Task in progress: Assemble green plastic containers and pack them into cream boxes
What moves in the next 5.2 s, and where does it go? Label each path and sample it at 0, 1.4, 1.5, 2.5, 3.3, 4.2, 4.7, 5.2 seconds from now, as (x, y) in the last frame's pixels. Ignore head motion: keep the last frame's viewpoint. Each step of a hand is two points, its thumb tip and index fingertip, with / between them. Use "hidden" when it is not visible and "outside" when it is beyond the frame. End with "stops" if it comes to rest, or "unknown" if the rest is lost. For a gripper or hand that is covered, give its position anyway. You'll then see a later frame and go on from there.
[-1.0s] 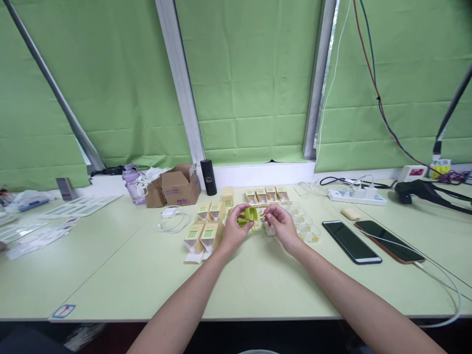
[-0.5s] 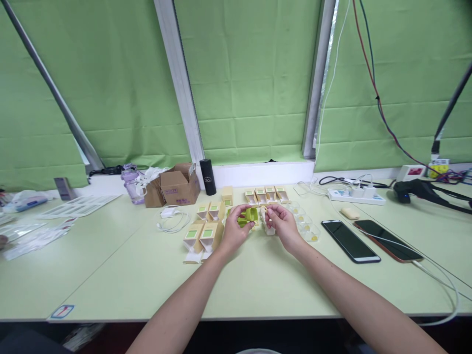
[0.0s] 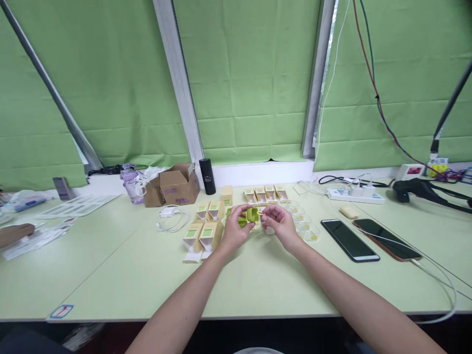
left hand: (253, 223)/(252, 208) (258, 227)/(256, 210) (259, 227)/(256, 211) (256, 225)/(255, 209) (252, 217)/(252, 212) (254, 217)/(253, 220) stops
right hand: (260, 216)/(265, 214) (263, 218)/(257, 219) (263, 218)/(258, 220) (265, 223)/(255, 215) (264, 222)/(259, 207) (263, 223)/(258, 211) stops

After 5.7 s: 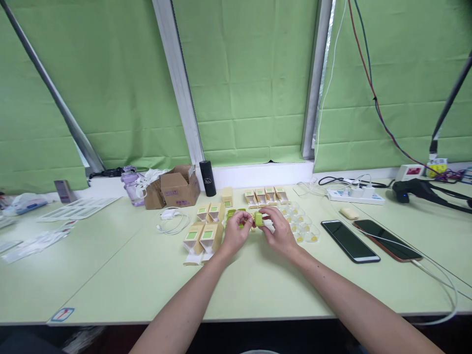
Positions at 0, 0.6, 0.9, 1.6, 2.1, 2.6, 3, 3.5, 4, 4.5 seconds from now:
left hand: (254, 218)/(251, 222) (253, 218)/(251, 222) (253, 218)/(251, 222) (242, 212)/(242, 216) (255, 223)/(253, 209) (255, 224)/(256, 212) (254, 225)/(255, 213) (255, 224)/(255, 212) (255, 224)/(255, 211) (255, 219)/(252, 209)

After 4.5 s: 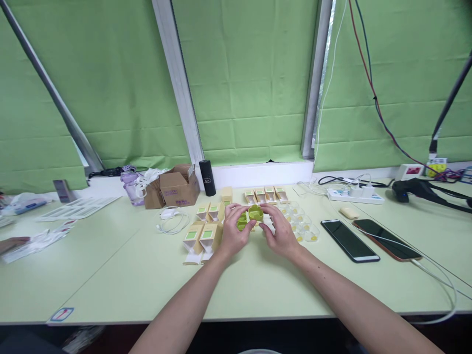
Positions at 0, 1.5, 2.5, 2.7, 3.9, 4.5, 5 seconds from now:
green plastic container: (255, 212) (259, 215) (247, 208) (244, 207) (243, 209) (245, 210) (247, 211)
white plastic insert: hidden (269, 231) (269, 231) (269, 229) (265, 214) stops
left hand: (254, 219)/(252, 209) (255, 221)/(254, 209) (248, 213)/(244, 202) (245, 213)/(241, 201) (241, 213)/(242, 205) (243, 213)/(246, 206) (245, 213)/(247, 208)
right hand: (263, 223)/(259, 209) (264, 220)/(263, 212) (271, 219)/(266, 219) (270, 230)/(266, 224) (269, 211)/(265, 212) (264, 220)/(265, 211) (260, 220)/(260, 214)

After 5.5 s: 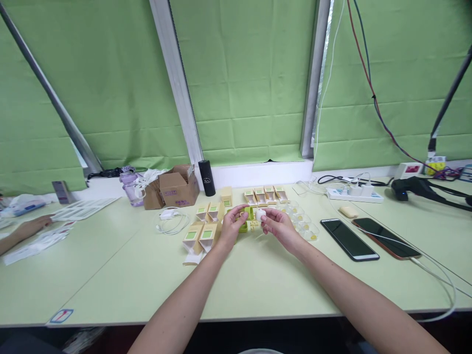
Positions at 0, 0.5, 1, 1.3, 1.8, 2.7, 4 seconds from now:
left hand: (251, 213)/(250, 207) (256, 217)/(253, 210) (257, 218)/(254, 212) (259, 220)/(254, 215) (260, 220)/(254, 216) (260, 223)/(259, 207) (259, 216)/(259, 206)

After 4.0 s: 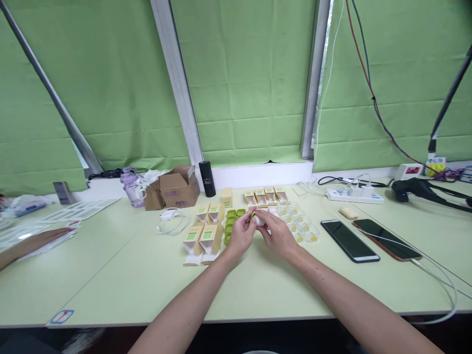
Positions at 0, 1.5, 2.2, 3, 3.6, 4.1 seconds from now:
right hand: (259, 224)/(252, 213) (261, 226)/(253, 215) (261, 225)/(253, 215) (261, 225)/(254, 213) (262, 224)/(258, 211) (262, 220)/(262, 208)

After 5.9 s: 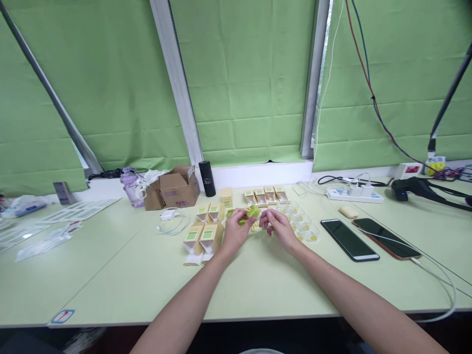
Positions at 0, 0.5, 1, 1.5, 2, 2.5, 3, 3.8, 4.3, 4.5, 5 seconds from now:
green plastic container: (252, 211) (246, 207) (241, 204) (242, 204) (241, 204) (235, 202) (237, 202) (239, 203) (241, 205) (242, 204) (246, 207)
white plastic insert: hidden (250, 211) (245, 208) (245, 208) (245, 208) (239, 206) (241, 206) (242, 207) (245, 209) (246, 209) (250, 212)
clear plastic cover: hidden hidden (295, 235) (287, 238) (267, 238) (257, 209) (258, 214) (255, 220) stops
left hand: (256, 216)/(255, 217) (244, 207)/(248, 218) (238, 204)/(244, 215) (237, 204)/(244, 214) (236, 204)/(243, 214) (232, 203)/(239, 210) (233, 204)/(240, 212) (233, 204)/(240, 215) (239, 205)/(243, 214) (240, 205)/(244, 213) (246, 208)/(247, 213)
right hand: (266, 211)/(262, 219) (265, 215)/(267, 220) (295, 222)/(291, 217) (296, 238)/(293, 241) (274, 244)/(265, 231) (262, 212)/(259, 202) (265, 209)/(264, 210) (258, 216)/(261, 209) (260, 216)/(260, 209) (259, 218)/(260, 210) (257, 218)/(258, 213)

